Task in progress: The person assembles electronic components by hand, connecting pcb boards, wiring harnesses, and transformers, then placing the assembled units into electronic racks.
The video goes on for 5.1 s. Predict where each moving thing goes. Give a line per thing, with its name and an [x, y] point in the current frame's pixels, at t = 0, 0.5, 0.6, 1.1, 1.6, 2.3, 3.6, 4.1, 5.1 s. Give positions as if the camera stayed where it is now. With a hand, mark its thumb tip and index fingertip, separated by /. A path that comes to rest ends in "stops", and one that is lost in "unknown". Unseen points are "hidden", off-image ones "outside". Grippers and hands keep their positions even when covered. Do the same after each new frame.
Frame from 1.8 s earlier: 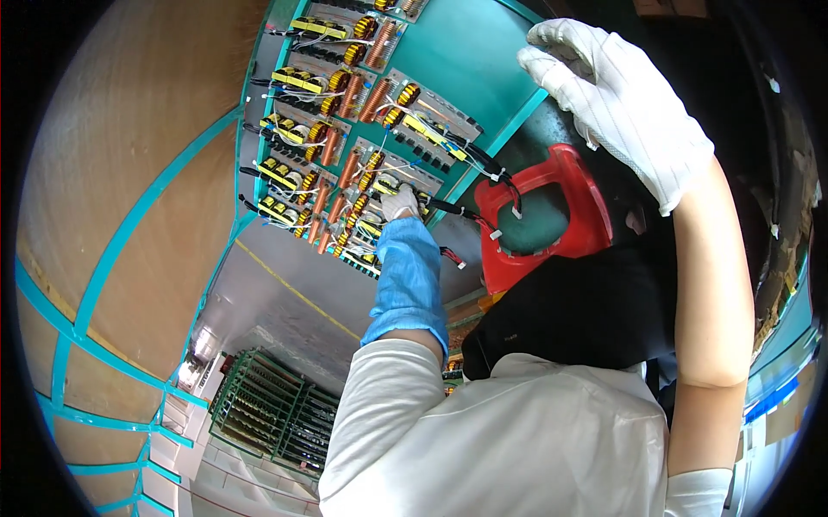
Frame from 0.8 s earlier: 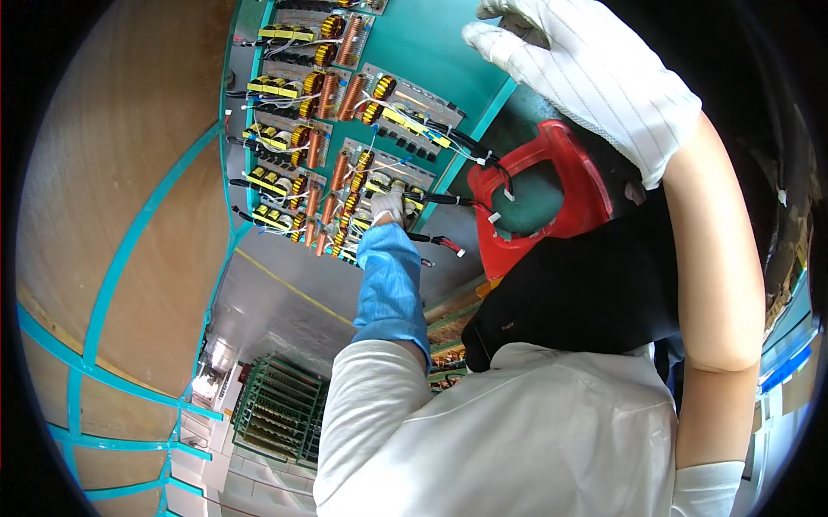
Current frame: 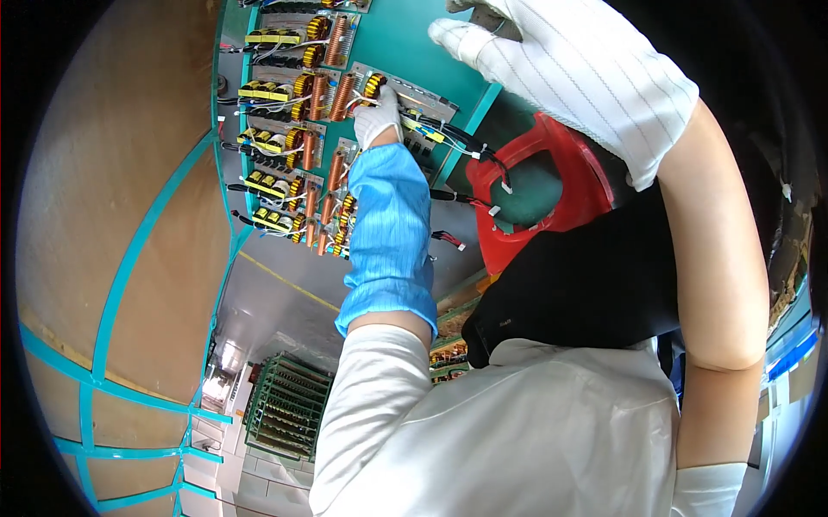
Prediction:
circuit board with copper coils and yellow transformers: [400, 115] [405, 105] [387, 115] [398, 122] [373, 137] [402, 129] stops
left hand: [392, 83]/[370, 109] [402, 97]/[396, 109] [386, 107]/[382, 120] [393, 108]/[389, 130] [383, 127]/[373, 128] [394, 125]/[383, 112] [402, 88]/[390, 104] [402, 128]/[358, 122] [757, 360]/[784, 340]
right hand: [444, 5]/[486, 19] [467, 39]/outside [447, 61]/[453, 5] [454, 57]/[465, 10] [431, 44]/[446, 6] [455, 40]/[472, 4] [452, 38]/[474, 24] [610, 344]/[599, 306] [742, 375]/[759, 370]

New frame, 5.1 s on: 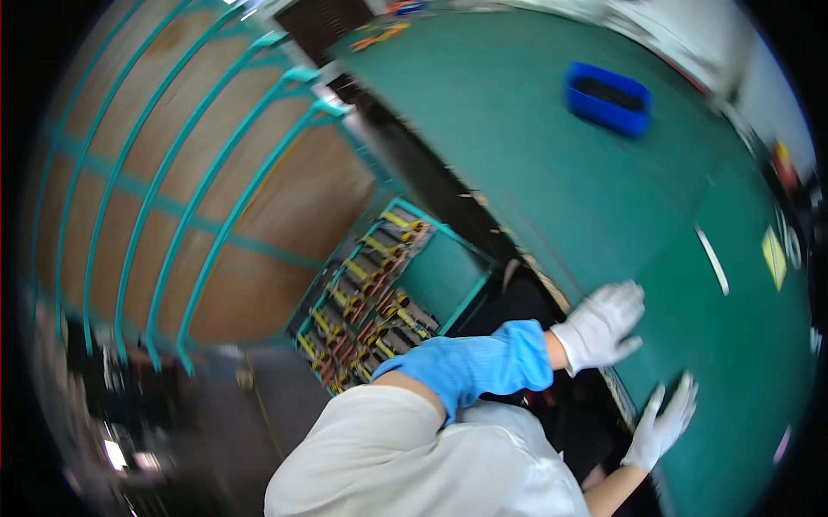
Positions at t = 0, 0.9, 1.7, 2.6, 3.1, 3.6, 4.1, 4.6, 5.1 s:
left hand: [633, 340]/[637, 304] [578, 374]/[581, 364] [565, 395]/[574, 391] [564, 374]/[559, 368] [570, 359]/[564, 356] [571, 371]/[564, 367] [665, 330]/[675, 312] [649, 313]/[660, 290] [693, 221]/[701, 221]
right hand: [664, 388]/[688, 373] [711, 358]/[730, 355] [720, 391]/[730, 384] [682, 276]/[704, 271] unknown

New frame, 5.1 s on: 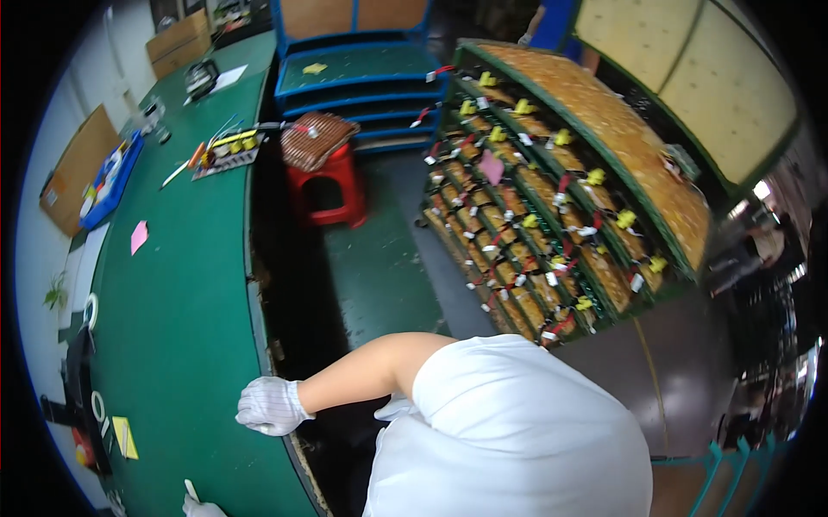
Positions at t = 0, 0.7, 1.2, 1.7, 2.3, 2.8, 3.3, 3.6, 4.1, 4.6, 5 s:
white utility knife: [192, 491] [213, 478] [342, 328] hidden hidden hidden hidden hidden hidden hidden hidden
circuit board with coils and wire harness: [681, 164] [681, 164] [681, 164] [681, 164] [681, 164] [681, 164] [681, 164] [681, 164] [675, 162] [681, 166] [652, 114]
left hand: [197, 506]/[188, 498] [216, 480]/[211, 472] [345, 349]/[346, 341] [257, 293]/[231, 274] [263, 297]/[227, 279] [260, 288]/[228, 264] [256, 291]/[230, 274] [248, 297]/[224, 286] [243, 299]/[219, 282] [264, 285]/[238, 261] [246, 297]/[222, 279]
right hand: [255, 427]/[253, 421] [238, 423]/[238, 417] [338, 312]/[317, 325] [517, 262]/[498, 263] [582, 263]/[570, 267] [629, 254]/[612, 253] [708, 195]/[706, 199] [697, 179]/[690, 187] [680, 170]/[676, 178] [682, 156]/[676, 158] [672, 112]/[665, 117]

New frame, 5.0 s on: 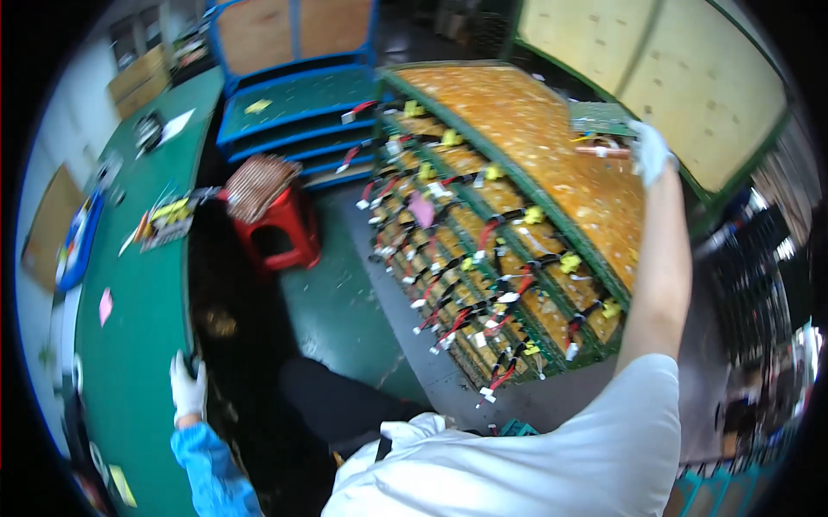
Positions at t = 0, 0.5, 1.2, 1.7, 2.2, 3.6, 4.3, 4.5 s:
white utility knife: hidden hidden hidden outside [233, 479] [288, 486] [299, 493] [279, 464]
circuit board with coils and wire harness: [603, 128] [179, 222] outside outside outside outside stops
left hand: [200, 366]/[178, 351] [235, 510]/[219, 499] outside outside outside [298, 505]/[277, 504] stops
right hand: [629, 122]/[621, 127] [235, 131]/[230, 112] outside/[184, 508] outside [228, 498]/[238, 488] [280, 493]/[289, 491] [297, 496]/[293, 489] [271, 470]/[281, 465]

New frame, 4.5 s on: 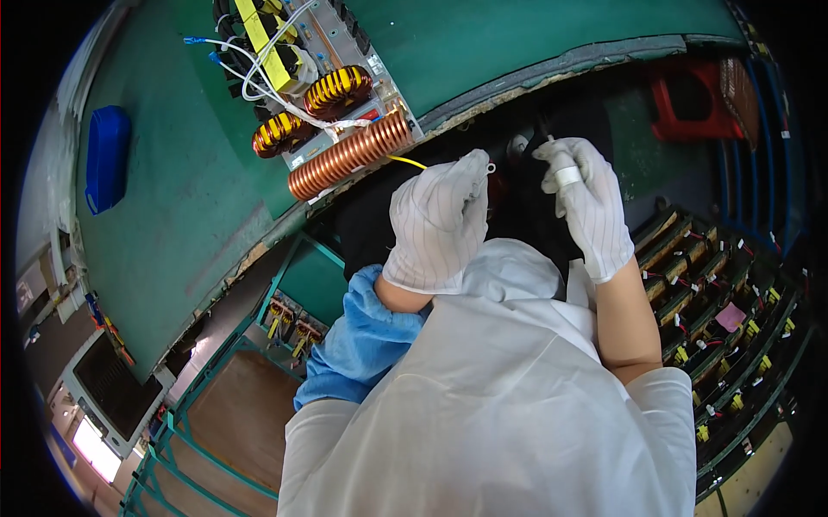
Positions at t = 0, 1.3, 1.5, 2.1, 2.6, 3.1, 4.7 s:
white utility knife: [563, 165] [514, 178] [478, 182] [461, 185] [500, 162] [574, 153] hidden
left hand: [473, 185]/[480, 168] [433, 158]/[459, 162] [428, 166]/[439, 158] [427, 158]/[455, 149] [427, 154]/[452, 148] [469, 221]/[483, 183] [403, 194]/[424, 161]
right hand: [550, 150]/[547, 159] [493, 168]/[510, 127] [470, 176]/[482, 143] [454, 186]/[467, 171] [484, 151]/[474, 165] [553, 122]/[519, 125] unknown

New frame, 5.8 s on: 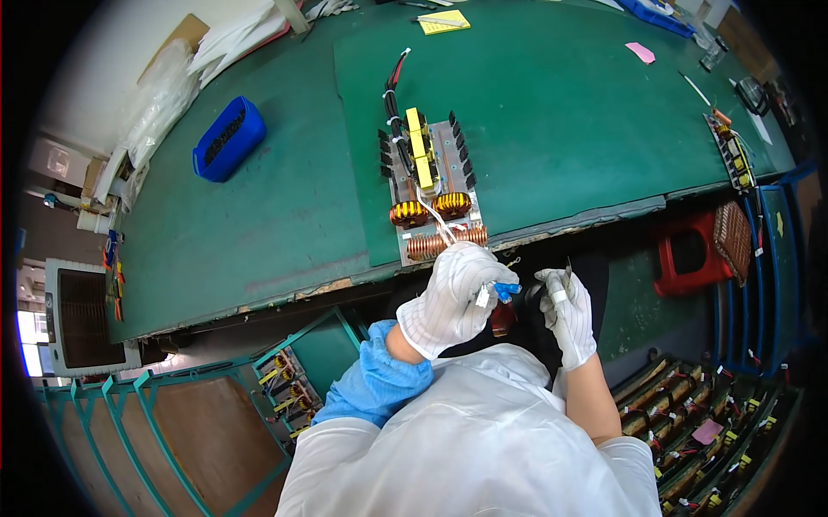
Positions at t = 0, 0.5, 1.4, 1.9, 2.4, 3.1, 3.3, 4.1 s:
white utility knife: [559, 290] [558, 264] [525, 204] [554, 203] [511, 138] [471, 136] hidden hidden
circuit board with coils and wire harness: [428, 185] [428, 185] [428, 185] [423, 186] [387, 223] [384, 214] [379, 225] [426, 199]
left hand: [500, 289]/[508, 277] [463, 340]/[489, 317] [433, 293]/[444, 262] [484, 249]/[456, 242] [342, 264]/[342, 248] [318, 261]/[297, 248] [320, 261]/[297, 251] [312, 247]/[320, 238]
right hand: [552, 274]/[539, 279] [550, 243]/[539, 251] [509, 186]/[509, 192] [543, 188]/[530, 195] [500, 118]/[503, 115] [468, 128]/[458, 91] [466, 136]/[459, 111] [489, 102]/[478, 91]

